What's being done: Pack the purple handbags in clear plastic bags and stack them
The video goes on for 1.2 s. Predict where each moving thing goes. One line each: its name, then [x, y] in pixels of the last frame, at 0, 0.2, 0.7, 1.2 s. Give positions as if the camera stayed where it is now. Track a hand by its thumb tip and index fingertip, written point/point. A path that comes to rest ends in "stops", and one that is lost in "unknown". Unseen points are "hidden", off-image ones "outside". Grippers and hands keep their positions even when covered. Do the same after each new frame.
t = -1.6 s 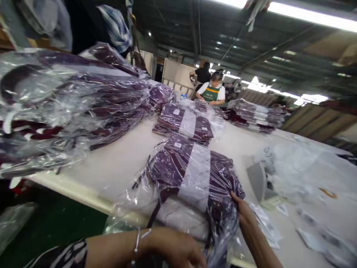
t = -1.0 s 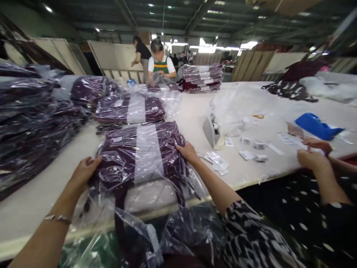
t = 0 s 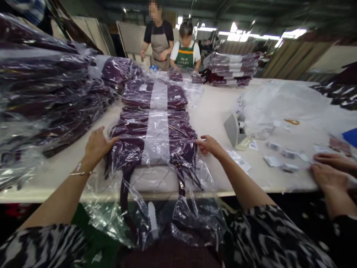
left hand: [119, 136]/[105, 127] [130, 159]/[126, 147] [160, 208]/[163, 209] unknown
right hand: [195, 141]/[199, 139] [219, 156]/[218, 155] [236, 156]/[238, 152] [219, 147]/[213, 146]

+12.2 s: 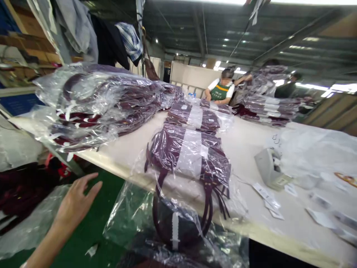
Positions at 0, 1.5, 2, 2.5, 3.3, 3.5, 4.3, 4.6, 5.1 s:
purple handbag in clear plastic bag: [189, 160] hidden [192, 141] [186, 153] [191, 149] [192, 149] [190, 155] [190, 156] [190, 159]

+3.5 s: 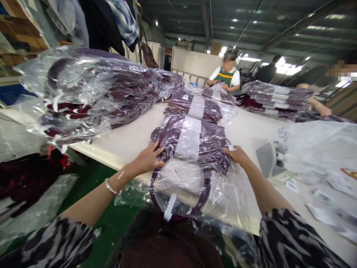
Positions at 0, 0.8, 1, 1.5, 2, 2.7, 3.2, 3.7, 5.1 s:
purple handbag in clear plastic bag: [189, 144] [185, 152] [185, 153] [185, 156] [181, 155] [185, 150] [185, 146] [187, 145] [191, 144]
left hand: [163, 164]/[164, 148] [127, 194]/[129, 194] [116, 198]/[113, 206] [114, 201]/[120, 195] [112, 208]/[106, 220] [162, 162]/[164, 159] [161, 160]/[157, 162] [175, 156]/[173, 159] [180, 155]/[176, 157]

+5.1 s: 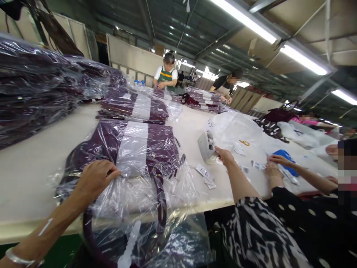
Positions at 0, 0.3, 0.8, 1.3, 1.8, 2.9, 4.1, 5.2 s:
purple handbag in clear plastic bag: [133, 153] [134, 152] [133, 156] [128, 155] [129, 156] [136, 156] [137, 142] [120, 145]
left hand: [120, 170]/[115, 174] [121, 170]/[115, 174] [120, 172]/[116, 174] [120, 172]/[117, 173] [118, 173]/[116, 174] [98, 136]/[100, 132] [96, 225]/[109, 202] [63, 216]/[62, 224]
right hand: [215, 146]/[218, 150] [217, 144]/[219, 146] [197, 159]/[200, 162] [125, 174]/[130, 174] [132, 169]/[142, 156] [170, 150]/[173, 150] [166, 236]/[149, 237] [63, 244]/[59, 226]

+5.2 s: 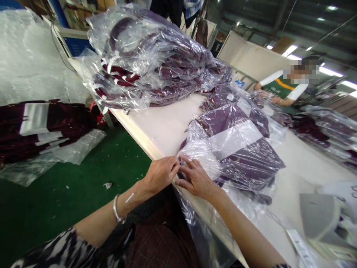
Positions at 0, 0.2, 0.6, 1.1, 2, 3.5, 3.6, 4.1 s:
purple handbag in clear plastic bag: [233, 144] [233, 144] [233, 145] [234, 150] [243, 154] [228, 146] [225, 142] [230, 143]
left hand: [177, 165]/[175, 169] [173, 165]/[172, 169] [176, 168]/[174, 173] [175, 175]/[180, 174] [194, 184]/[193, 180] [216, 152]/[212, 153] [217, 151]/[212, 152] [215, 148]/[211, 149]
right hand: [174, 182]/[173, 168] [183, 171]/[176, 171] [176, 167]/[174, 154] [219, 240]/[205, 225] [246, 182]/[238, 182] [283, 218]/[284, 212] [339, 247]/[337, 243] outside

